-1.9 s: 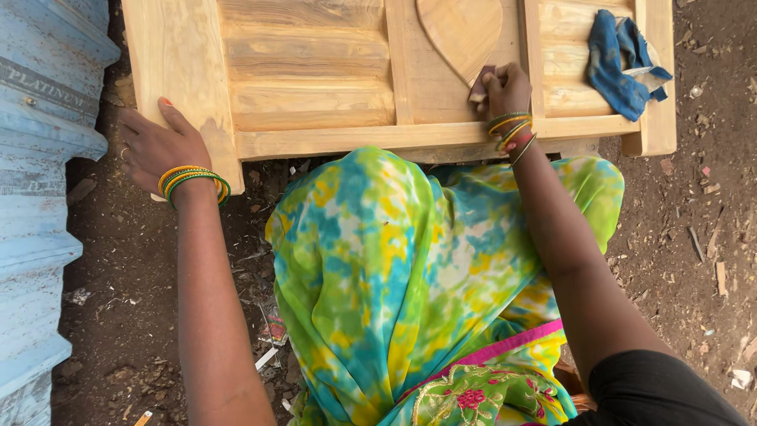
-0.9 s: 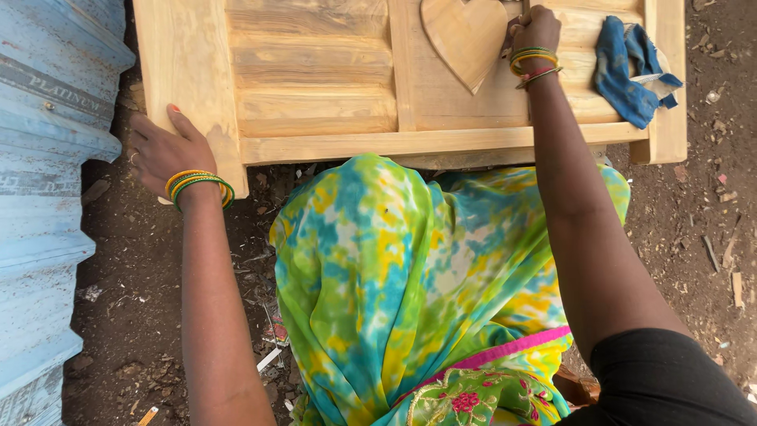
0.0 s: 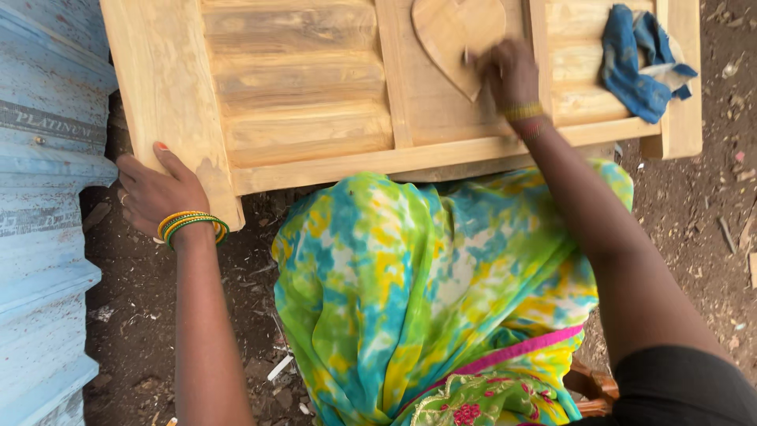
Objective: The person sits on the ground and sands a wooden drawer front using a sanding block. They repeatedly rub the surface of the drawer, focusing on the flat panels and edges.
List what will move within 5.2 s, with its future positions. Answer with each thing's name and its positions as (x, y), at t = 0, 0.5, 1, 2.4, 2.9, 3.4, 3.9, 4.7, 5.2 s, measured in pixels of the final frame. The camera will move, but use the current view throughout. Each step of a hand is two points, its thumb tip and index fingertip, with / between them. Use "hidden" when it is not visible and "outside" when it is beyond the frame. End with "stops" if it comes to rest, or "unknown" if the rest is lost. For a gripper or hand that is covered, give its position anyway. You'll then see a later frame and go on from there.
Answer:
folded maroon sandpaper: (472, 58) (471, 50) (474, 13) (474, 78) (492, 37) outside (437, 18) (434, 5) (478, 57)
left hand: (159, 143)/(136, 161) (161, 143)/(132, 158) (159, 144)/(127, 159) (172, 148)/(149, 163) (177, 148)/(160, 167) (180, 146)/(159, 165) (182, 147)/(159, 163) (180, 145)/(160, 163) (180, 139)/(159, 157)
right hand: (489, 60)/(489, 67) (493, 48)/(492, 52) (488, 10)/(487, 14) (486, 78)/(484, 78) outside outside (457, 8)/(469, 9) (435, 7)/(448, 11) (484, 58)/(499, 62)

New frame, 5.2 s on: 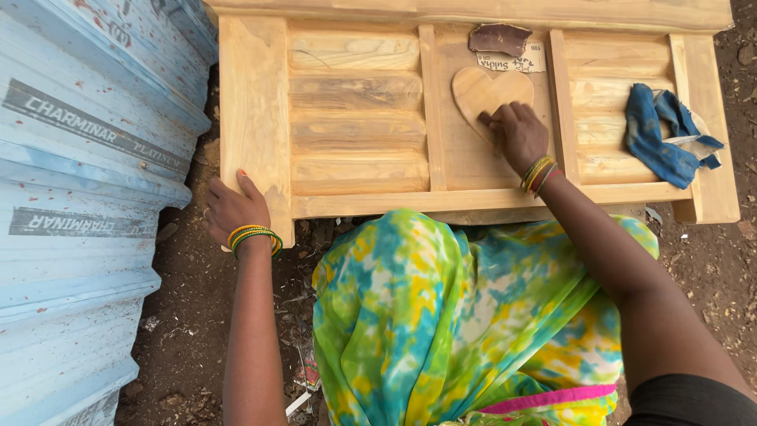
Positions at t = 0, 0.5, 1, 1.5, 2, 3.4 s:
folded maroon sandpaper: (485, 120) (494, 140) (492, 118) (459, 103) (447, 94) (530, 148)
left hand: (239, 173)/(221, 186) (243, 175)/(226, 189) (243, 174)/(224, 187) (241, 174)/(222, 188) (241, 172)/(222, 186) (225, 181)/(207, 196)
right hand: (490, 120)/(503, 123) (508, 143)/(507, 139) (503, 119)/(506, 121) (461, 101)/(475, 108) (449, 95)/(453, 91) (535, 153)/(528, 150)

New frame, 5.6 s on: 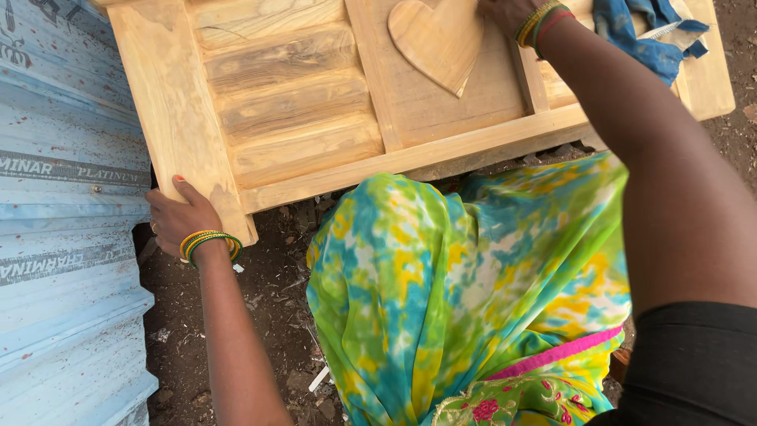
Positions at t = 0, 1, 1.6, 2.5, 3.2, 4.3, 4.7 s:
folded maroon sandpaper: hidden (539, 74) (541, 105) (557, 80) (535, 117) hidden hidden
left hand: (177, 181)/(162, 200) (185, 171)/(166, 189) (184, 171)/(167, 188) (200, 180)/(184, 199) (182, 171)/(165, 192) (190, 174)/(174, 193) (181, 172)/(166, 191)
right hand: (494, 27)/(486, 25) (547, 103)/(525, 93) (554, 124)/(533, 110) (561, 97)/(557, 77) (539, 120)/(533, 116) (529, 134)/(525, 131) (525, 101)/(521, 94)

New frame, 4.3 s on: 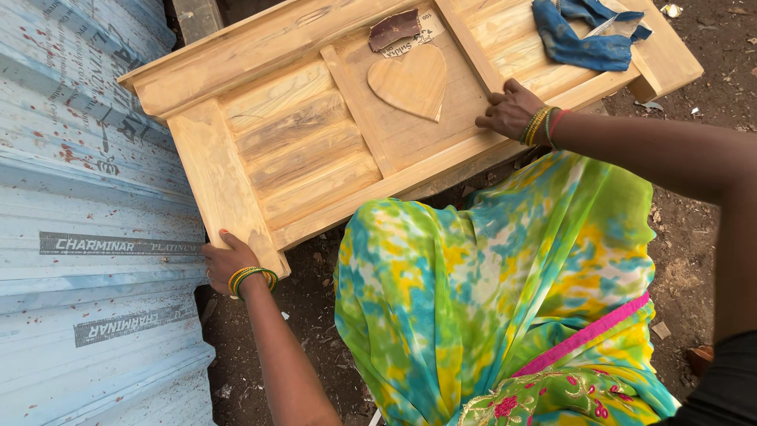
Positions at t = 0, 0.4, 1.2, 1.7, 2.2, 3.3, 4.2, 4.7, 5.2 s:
folded maroon sandpaper: hidden hidden (479, 95) (409, 133) (414, 122) (415, 126) (424, 120) (417, 116) (397, 118)
left hand: (223, 232)/(215, 250) (216, 231)/(208, 250) (216, 229)/(200, 239) (405, 110)/(398, 120) (405, 102)/(395, 110) (406, 104)/(400, 112) (417, 100)/(406, 108) (411, 99)/(400, 106) (388, 102)/(381, 104)
right hand: (494, 125)/(491, 123) (479, 99)/(474, 95) (481, 94)/(485, 76) (409, 119)/(407, 101) (413, 45)/(404, 18) (394, 49)/outside unknown

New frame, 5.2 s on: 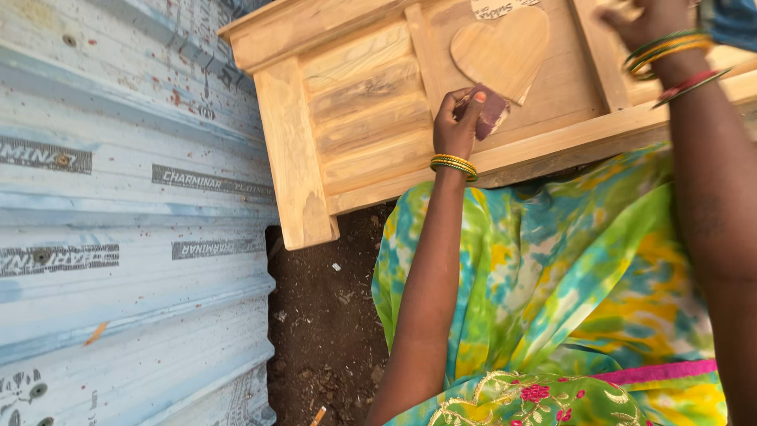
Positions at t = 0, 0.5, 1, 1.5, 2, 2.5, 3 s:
folded maroon sandpaper: (488, 112) (492, 129) (500, 124) (510, 123) (513, 117) (512, 115) (490, 122)
sandpaper piece with printed backing: (503, 6) (503, 6) (503, 6) (503, 6) (503, 6) outside (513, 3)
left hand: (480, 94)/(474, 93) (484, 106)/(479, 105) (497, 101)/(491, 104) (501, 101)/(495, 104) (507, 95)/(499, 98) (506, 94)/(498, 95) (483, 101)/(478, 104)
right hand: (584, 32)/(604, 3) outside (527, 9)/outside outside outside outside (513, 17)/(529, 3)

